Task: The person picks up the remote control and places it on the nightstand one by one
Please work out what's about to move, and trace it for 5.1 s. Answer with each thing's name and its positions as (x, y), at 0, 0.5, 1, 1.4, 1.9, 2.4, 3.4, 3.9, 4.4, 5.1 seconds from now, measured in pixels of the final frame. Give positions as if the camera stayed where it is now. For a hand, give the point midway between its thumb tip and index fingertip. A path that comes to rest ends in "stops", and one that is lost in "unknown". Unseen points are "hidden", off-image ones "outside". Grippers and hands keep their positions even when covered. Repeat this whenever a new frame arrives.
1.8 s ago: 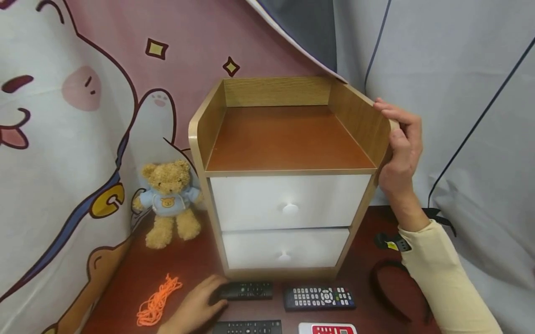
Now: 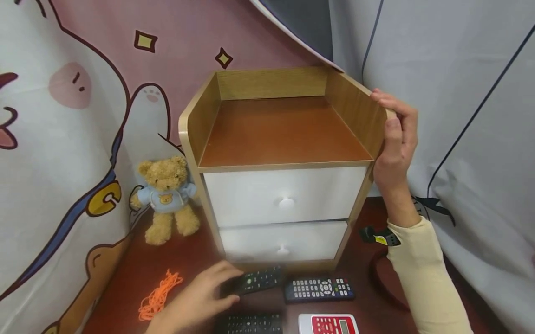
black remote with green button: (253, 281) (276, 233) (288, 130) (307, 114) (314, 130) (331, 134) stops
left hand: (246, 288) (259, 239) (277, 150) (300, 133) (320, 138) (349, 144) (336, 297) (313, 293) (309, 296) (318, 291)

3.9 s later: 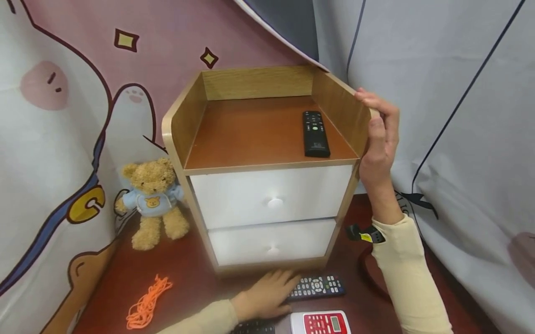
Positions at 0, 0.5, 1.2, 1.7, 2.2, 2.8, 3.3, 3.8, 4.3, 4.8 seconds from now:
dark remote with white buttons: (311, 288) (313, 291) (318, 291) (316, 276) (305, 256) (250, 171) (254, 133) (261, 130) (265, 130) (274, 133)
left hand: (303, 293) (300, 296) (309, 291) (305, 280) (286, 260) (236, 187) (249, 143) (259, 136) (265, 136) (280, 143)

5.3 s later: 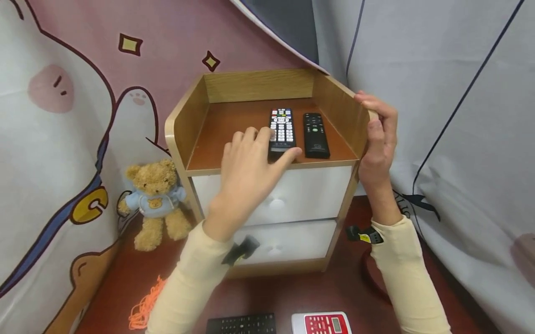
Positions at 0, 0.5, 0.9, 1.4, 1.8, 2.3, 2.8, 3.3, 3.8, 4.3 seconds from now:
red and white remote: (321, 325) (321, 325) (321, 325) (321, 325) (321, 325) (321, 323) (323, 322) (321, 309) (292, 264) (251, 152)
left hand: (292, 142) (303, 160) (331, 243) (322, 284) (320, 314) (319, 328) (315, 329) (313, 319) (282, 278) (244, 178)

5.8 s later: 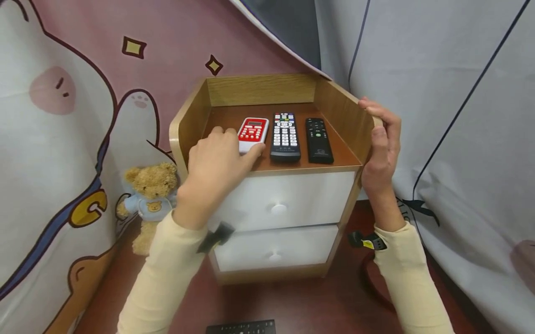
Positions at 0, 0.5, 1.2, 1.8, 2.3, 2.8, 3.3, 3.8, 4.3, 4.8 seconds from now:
long black remote: (242, 328) (242, 328) (242, 328) (242, 328) (242, 328) (233, 329) outside outside hidden (249, 226)
left hand: (253, 150) (256, 144) (285, 240) (274, 297) (236, 326) outside outside outside (245, 322) (227, 253)

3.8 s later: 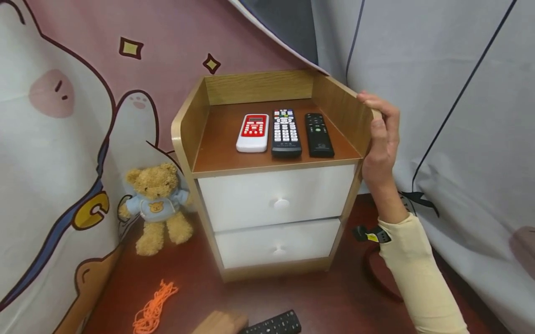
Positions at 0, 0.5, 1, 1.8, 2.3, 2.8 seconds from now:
long black remote: (267, 328) (275, 292) (259, 221) (223, 141) (223, 147) (225, 146)
left hand: outside (252, 315) (233, 248) (220, 163) (223, 166) (221, 175)

